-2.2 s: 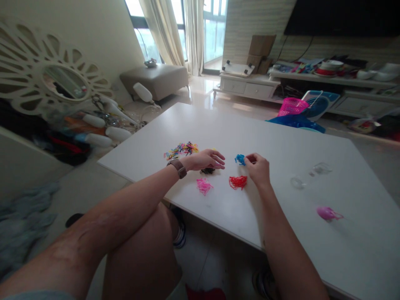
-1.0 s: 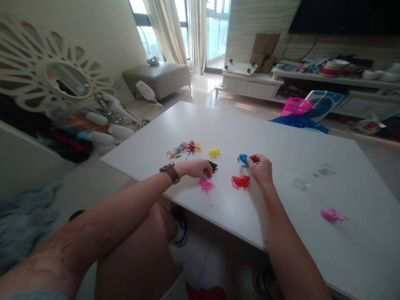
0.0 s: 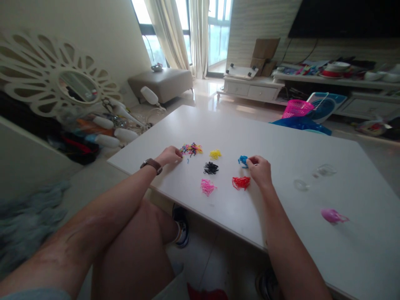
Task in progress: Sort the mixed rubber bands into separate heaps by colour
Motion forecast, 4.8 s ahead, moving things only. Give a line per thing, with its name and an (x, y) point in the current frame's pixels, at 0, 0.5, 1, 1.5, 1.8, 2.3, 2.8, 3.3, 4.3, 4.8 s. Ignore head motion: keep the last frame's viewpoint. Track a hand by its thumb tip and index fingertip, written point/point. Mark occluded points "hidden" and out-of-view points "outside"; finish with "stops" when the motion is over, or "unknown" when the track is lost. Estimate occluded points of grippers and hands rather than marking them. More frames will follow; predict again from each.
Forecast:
blue rubber band: (188, 161) (188, 160) (188, 160) (199, 160) (218, 166) (222, 166) (223, 165) (225, 164) (227, 161) (249, 161)
left hand: (182, 161)/(182, 159) (187, 159)/(188, 159) (187, 161)/(188, 161) (197, 161)/(196, 160) (218, 167)/(216, 166) (223, 165)/(223, 164) (221, 167)/(222, 167) (223, 164)/(222, 167) (223, 162)/(223, 164) (221, 163)/(222, 155)
right hand: (247, 160)/(247, 162) (247, 160)/(247, 163) (246, 160)/(246, 163) (240, 162)/(239, 164) (224, 169)/(224, 168) (228, 166)/(227, 169) (227, 166)/(226, 169) (227, 165)/(226, 169) (233, 161)/(232, 164) (247, 158)/(250, 162)

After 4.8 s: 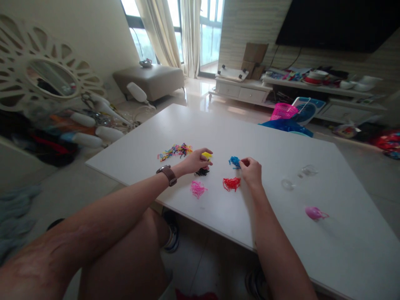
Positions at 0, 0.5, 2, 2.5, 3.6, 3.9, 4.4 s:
left hand: (212, 165)/(213, 157) (217, 170)/(216, 162) (198, 164)/(204, 165) (214, 170)/(215, 166) (189, 145)/(189, 145) (181, 155)/(181, 153) (176, 159)/(179, 156)
right hand: (238, 159)/(240, 163) (216, 168)/(214, 165) (220, 167)/(219, 170) (218, 166)/(218, 168) (222, 164)/(220, 165) (222, 164)/(220, 166) (221, 166)/(219, 168)

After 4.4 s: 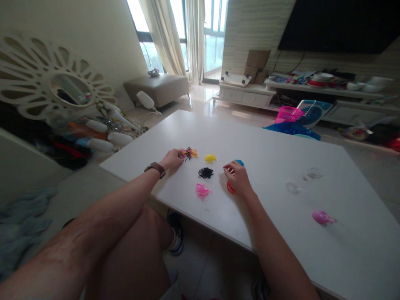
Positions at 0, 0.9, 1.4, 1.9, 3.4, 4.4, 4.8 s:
red rubber band: hidden hidden hidden (213, 168) (223, 166) (232, 175) (230, 179)
left hand: (182, 162)/(185, 160) (186, 162)/(187, 161) (188, 161)/(186, 163) (211, 171)/(209, 172) (220, 168)/(219, 169) (214, 168)/(218, 168) (219, 169)/(222, 156)
right hand: (225, 169)/(223, 171) (224, 170)/(222, 173) (224, 170)/(223, 173) (220, 170)/(219, 167) (224, 166)/(226, 169) (234, 172)/(235, 175) (234, 178)/(232, 179)

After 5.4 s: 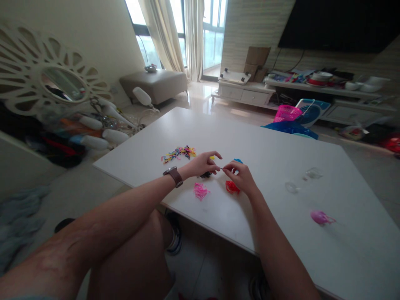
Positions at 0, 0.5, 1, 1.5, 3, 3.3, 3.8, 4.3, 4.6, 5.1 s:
left hand: (221, 169)/(222, 161) (213, 166)/(218, 170) (218, 168)/(217, 171) (212, 164)/(213, 166) (216, 166)/(217, 169) (217, 164)/(217, 166) (217, 166)/(217, 167) stops
right hand: (223, 170)/(223, 172) (225, 168)/(226, 172) (224, 169)/(225, 172) (234, 163)/(234, 165) (228, 165)/(228, 169) (223, 168)/(223, 167) (225, 166)/(225, 168) stops

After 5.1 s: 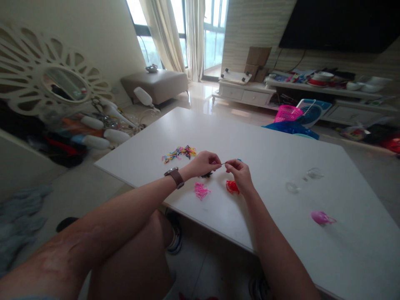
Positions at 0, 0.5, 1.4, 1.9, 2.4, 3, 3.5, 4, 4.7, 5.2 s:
left hand: (220, 166)/(220, 168) (222, 168)/(222, 169) (224, 165)/(222, 167) (225, 166)/(223, 167) (227, 167)/(224, 169) (229, 167)/(226, 169) (229, 165)/(227, 168) stops

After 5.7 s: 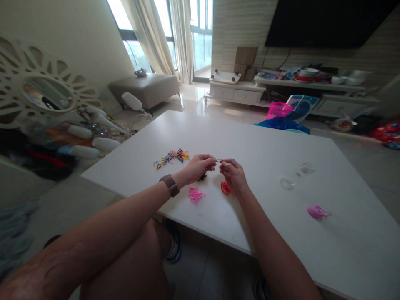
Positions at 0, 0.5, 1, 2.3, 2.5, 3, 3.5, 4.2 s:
black rubber band: (218, 160) (199, 172) hidden hidden hidden hidden hidden hidden
pink rubber band: (221, 161) (221, 163) (220, 165) (207, 171) (206, 174) (198, 190) hidden hidden
left hand: (218, 161)/(216, 164) (196, 172)/(196, 175) (191, 172)/(193, 174) (209, 175)/(207, 170) (210, 178)/(207, 171) (174, 146)/(173, 144) (163, 163)/(160, 160) (160, 168)/(157, 169)
right hand: (222, 162)/(222, 162) (222, 162)/(223, 163) (222, 163)/(222, 165) (207, 174)/(207, 168) (207, 174)/(206, 173) (200, 190)/(198, 191) stops

